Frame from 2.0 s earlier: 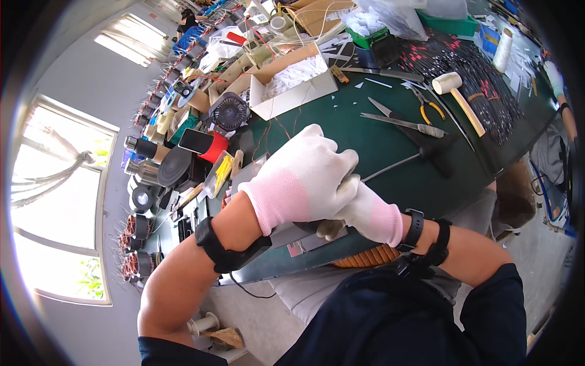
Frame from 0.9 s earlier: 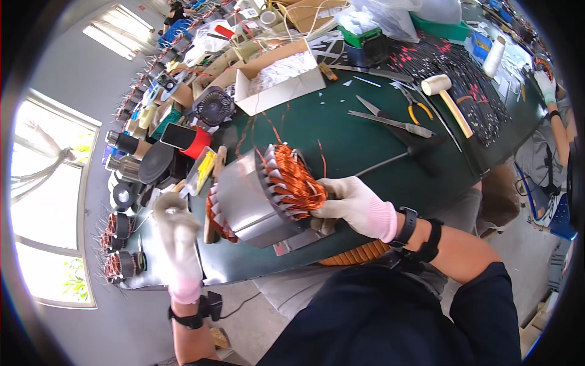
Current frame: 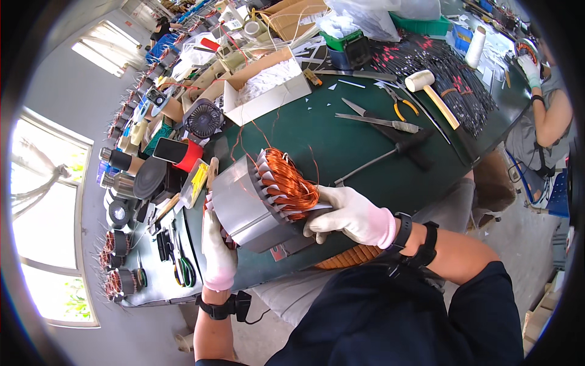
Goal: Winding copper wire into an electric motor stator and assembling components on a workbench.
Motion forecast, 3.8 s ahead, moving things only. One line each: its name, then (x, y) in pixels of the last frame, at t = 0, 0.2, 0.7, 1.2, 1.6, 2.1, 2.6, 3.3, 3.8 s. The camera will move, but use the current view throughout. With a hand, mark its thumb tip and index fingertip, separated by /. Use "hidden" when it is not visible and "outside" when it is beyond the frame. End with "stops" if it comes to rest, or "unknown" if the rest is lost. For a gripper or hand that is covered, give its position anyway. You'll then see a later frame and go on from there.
motor stator with copper windings: (261, 201) (265, 199) (263, 199) (268, 196) (275, 192) (269, 189) (260, 196) stops
yellow-handled needle-nose pliers: (399, 102) (399, 102) (399, 102) (399, 102) (399, 102) (340, 133) (214, 208) (210, 220) (222, 214)
left hand: (242, 226)/(213, 200) (241, 223)/(211, 199) (214, 211)/(225, 196) (206, 193)/(231, 188) (243, 238)/(242, 215) (258, 221)/(257, 207) (250, 215)/(260, 215) (259, 215)/(264, 207) (256, 215)/(262, 210)
right hand: (307, 212)/(294, 208) (310, 205)/(296, 202) (309, 205)/(301, 204) (352, 192)/(341, 175) (407, 111)/(414, 103) (403, 83)/(413, 76) (254, 197)/(249, 188) (235, 199)/(238, 193) (254, 194)/(250, 189)

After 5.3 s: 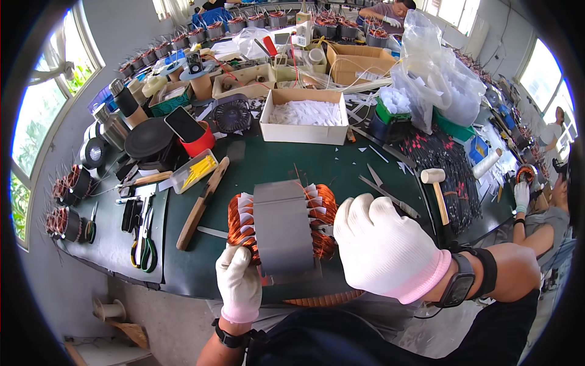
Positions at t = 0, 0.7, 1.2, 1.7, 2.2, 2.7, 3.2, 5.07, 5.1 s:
yellow-handled needle-nose pliers: (332, 230) (345, 214) (340, 204) (356, 222) (259, 225) (261, 225) (337, 208) (324, 219) (323, 219)
left hand: (238, 246)/(251, 232) (239, 248)/(249, 231) (232, 249)/(244, 236) (249, 247)/(260, 240) (254, 239)/(268, 237) (261, 240)/(275, 237) (246, 237)/(256, 240) (231, 233)/(247, 227) (229, 234)/(246, 227)
right hand: (359, 238)/(355, 207) (366, 216)/(367, 191) (353, 205)/(364, 199) (366, 236)/(386, 222) (294, 231)/(301, 221) (292, 218)/(300, 208) (370, 216)/(378, 212) (351, 232)/(357, 220) (351, 232)/(357, 219)

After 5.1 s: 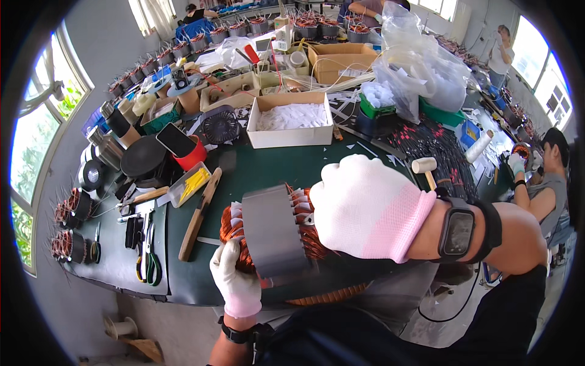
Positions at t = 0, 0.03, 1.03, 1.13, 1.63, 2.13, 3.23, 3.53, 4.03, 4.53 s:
motor stator with copper windings: (272, 231) (272, 231) (284, 227) (281, 227) (267, 230) (272, 230) stops
yellow-handled needle-nose pliers: (310, 220) (310, 219) (300, 222) (274, 232) (256, 239) (264, 236) (311, 232) (328, 243) (321, 228) (315, 214)
left hand: (225, 241)/(241, 234) (224, 242)/(240, 234) (245, 249)/(255, 255) (247, 248)/(257, 254) (253, 248)/(262, 249) (254, 250)/(264, 250) (233, 246)/(237, 243) (233, 246)/(238, 243) (237, 245)/(240, 244) (230, 237)/(238, 235)
right hand: (339, 230)/(344, 218) (339, 229)/(344, 216) (328, 226)/(334, 219) (304, 232)/(305, 225) (277, 242)/(276, 232) (290, 239)/(287, 230) (341, 244)/(342, 225) (359, 251)/(357, 229) (346, 244)/(345, 224) (344, 216)/(347, 210)

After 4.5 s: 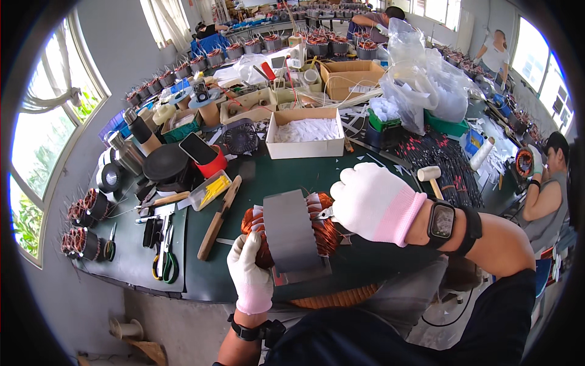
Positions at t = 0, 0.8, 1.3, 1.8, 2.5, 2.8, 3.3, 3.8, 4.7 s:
motor stator with copper windings: (291, 231) (281, 234) (284, 232) (285, 232) (294, 229) (288, 231) (285, 234) (282, 234) (280, 235)
yellow-handled needle-nose pliers: (327, 213) (301, 231) (284, 242) (275, 236) (308, 204) (330, 214) (339, 240) (333, 237) (337, 242)
left hand: (251, 234)/(258, 233) (263, 242)/(274, 236) (265, 240)/(278, 240) (265, 240)/(279, 239) (265, 238)/(269, 235) (253, 239)/(257, 230) (247, 241)/(255, 233) (250, 250)/(251, 236) (243, 244)/(246, 235)
right hand: (353, 215)/(356, 210) (290, 238)/(294, 229) (293, 245)/(300, 234) (292, 226)/(297, 220) (332, 210)/(340, 203) (358, 217)/(363, 212) (365, 245)/(361, 224) (358, 240)/(360, 221) (358, 245)/(364, 226)

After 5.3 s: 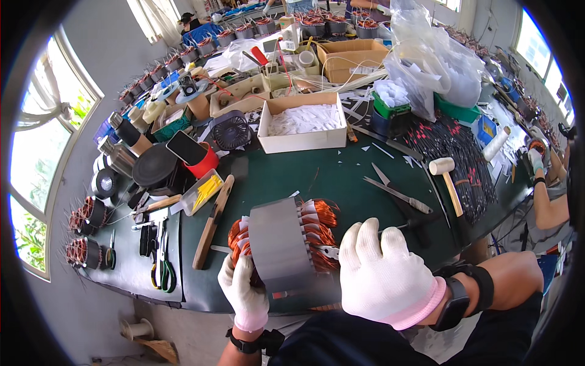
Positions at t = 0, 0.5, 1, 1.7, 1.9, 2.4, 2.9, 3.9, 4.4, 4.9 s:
yellow-handled needle-nose pliers: (333, 253) (326, 248) (338, 213) (322, 242) (319, 246) (324, 234) (328, 224) (296, 210) (303, 213) (311, 215)
left hand: (238, 254)/(247, 242) (241, 253)/(248, 242) (243, 248)/(250, 240) (245, 251)/(251, 240) (245, 250)/(251, 240) (244, 249)/(251, 240) (238, 245)/(249, 238) (260, 259)/(260, 243) (248, 258)/(254, 241) (241, 258)/(245, 240)
right hand: (362, 257)/(362, 228) (357, 261)/(359, 241) (374, 221)/(378, 209) (354, 245)/(345, 213) (356, 246)/(346, 215) (352, 256)/(348, 233) (354, 225)/(359, 219) (326, 220)/(335, 211) (340, 262)/(343, 246) (336, 258)/(336, 243)

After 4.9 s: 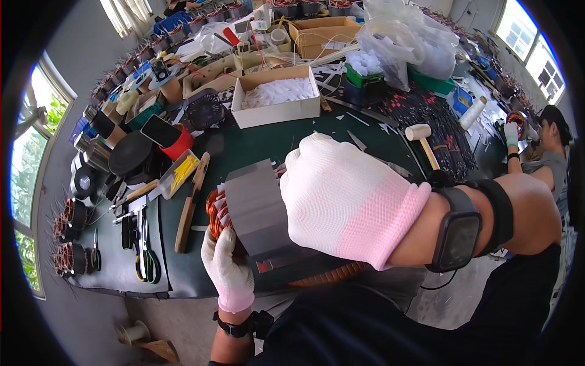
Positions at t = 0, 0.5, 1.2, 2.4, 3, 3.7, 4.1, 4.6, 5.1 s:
motor stator with copper windings: (256, 210) (265, 209) (258, 211) (269, 208) (264, 206) (261, 207) (271, 207) (260, 214) (265, 207)
yellow-handled needle-nose pliers: (290, 171) (298, 174) hidden (271, 188) hidden hidden (269, 178) (256, 194) (243, 210)
left hand: (223, 230)/(226, 211) (228, 228)/(231, 207) (244, 226)/(255, 215) (244, 236)/(243, 221) (219, 215)/(230, 205) (220, 216)/(231, 206) (226, 219)/(239, 205) (231, 218)/(247, 204) (233, 223)/(250, 212)
right hand: (321, 215)/(319, 199) (329, 179)/(336, 172) (236, 219)/(245, 211) (293, 179)/(302, 174) (321, 201)/(320, 190) (318, 181)/(321, 177) (297, 173)/(305, 158) (252, 202)/(255, 188) (251, 194)/(261, 185)

